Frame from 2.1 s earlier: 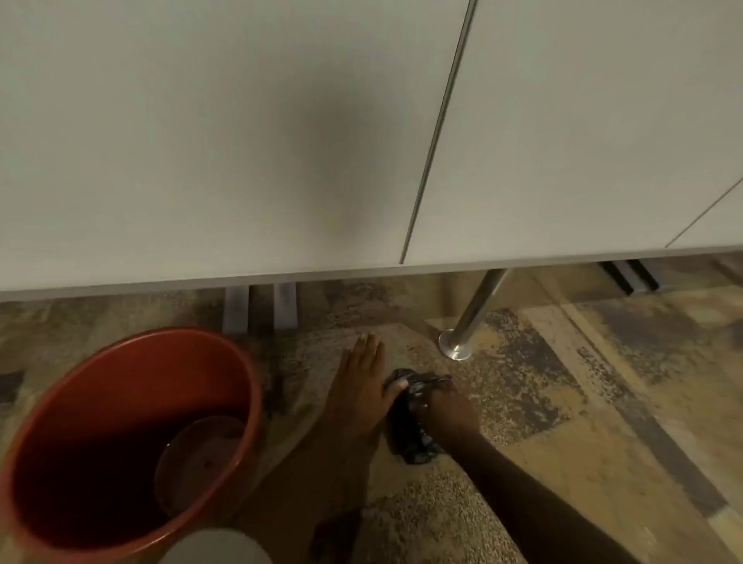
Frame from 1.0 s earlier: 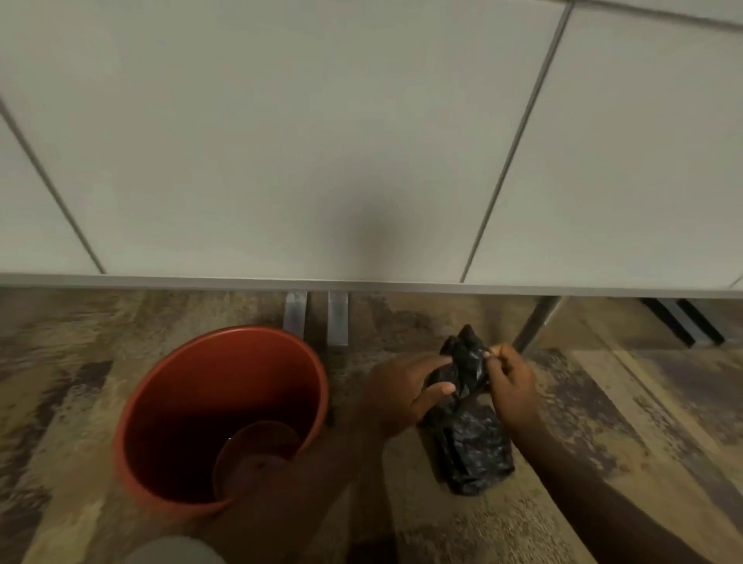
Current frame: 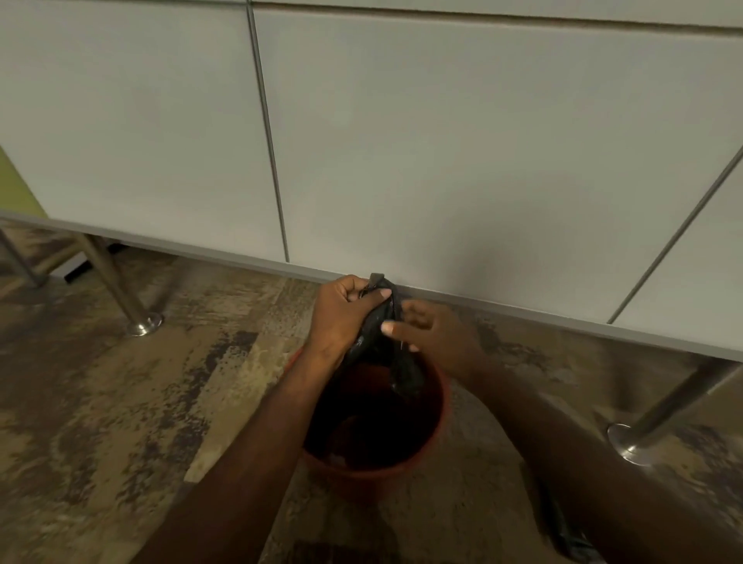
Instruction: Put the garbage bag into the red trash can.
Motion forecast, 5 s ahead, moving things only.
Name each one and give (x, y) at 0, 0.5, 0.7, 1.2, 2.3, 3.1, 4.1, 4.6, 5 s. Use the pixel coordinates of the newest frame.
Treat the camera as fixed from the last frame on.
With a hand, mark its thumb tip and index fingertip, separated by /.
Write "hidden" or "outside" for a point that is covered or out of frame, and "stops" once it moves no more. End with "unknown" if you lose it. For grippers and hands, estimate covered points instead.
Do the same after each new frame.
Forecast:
black garbage bag: (383, 331) (375, 325) (368, 316) (399, 335) (378, 372) (378, 368) (367, 382) (346, 390) (350, 387)
red trash can: (369, 416) (369, 416) (369, 416) (369, 416) (369, 416) (369, 416) (365, 431) (347, 454) (352, 437)
left hand: (386, 293)/(382, 297) (352, 287)/(354, 291) (349, 264)/(349, 263) (384, 330)/(376, 330) (305, 292)/(310, 298) (301, 331)/(302, 337) (276, 388)/(281, 385) (294, 341)/(296, 367) unknown
right hand: (387, 323)/(384, 321) (428, 308)/(423, 319) (424, 293)/(418, 309) (438, 274)/(412, 282) (419, 338)/(416, 328) (429, 335)/(419, 328) (422, 346)/(434, 362) (402, 346)/(410, 368) unknown

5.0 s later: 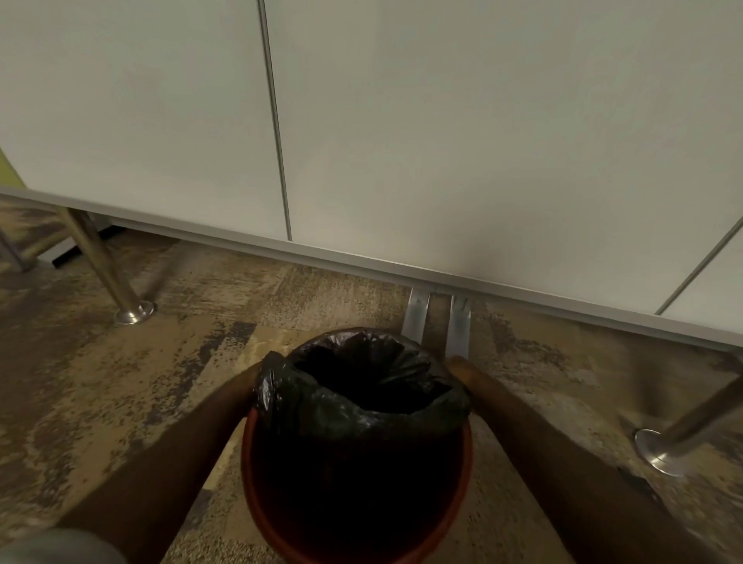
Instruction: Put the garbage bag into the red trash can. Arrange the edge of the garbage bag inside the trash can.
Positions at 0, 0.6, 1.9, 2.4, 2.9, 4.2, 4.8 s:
black garbage bag: (358, 382) (365, 378) (369, 403) (367, 398) (397, 473) (412, 486) (405, 493)
red trash can: (359, 438) (366, 413) (370, 418) (368, 412) (398, 481) (412, 495) (405, 499)

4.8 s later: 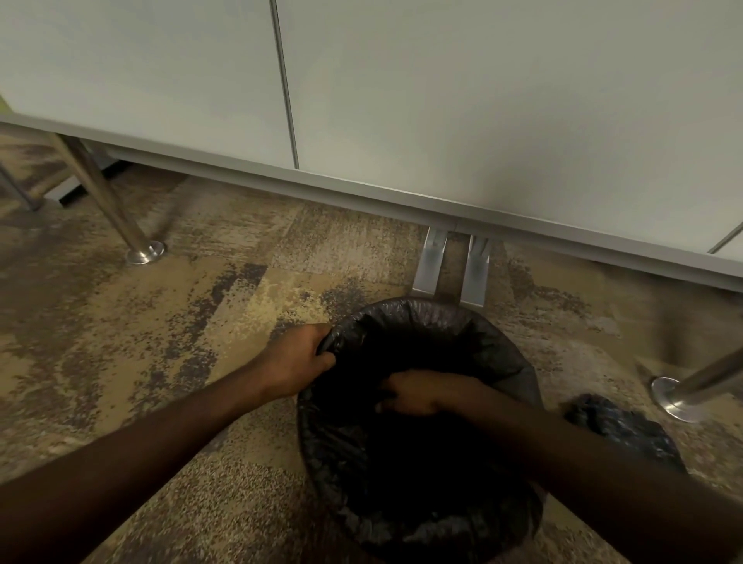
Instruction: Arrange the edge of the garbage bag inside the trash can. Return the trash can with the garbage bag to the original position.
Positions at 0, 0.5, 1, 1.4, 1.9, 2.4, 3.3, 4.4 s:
black garbage bag: (418, 428) (412, 426) (416, 430) (410, 396) (305, 159) hidden outside outside
red trash can: (418, 433) (412, 433) (417, 435) (411, 401) (306, 166) hidden outside outside
left hand: (331, 353)/(336, 351) (319, 354)/(325, 350) (320, 354)/(325, 351) (295, 336)/(300, 334) outside unknown
right hand: (378, 407)/(380, 395) (415, 461)/(429, 445) (373, 431)/(362, 424) (515, 336)/(506, 324) (571, 152)/(581, 188) unknown

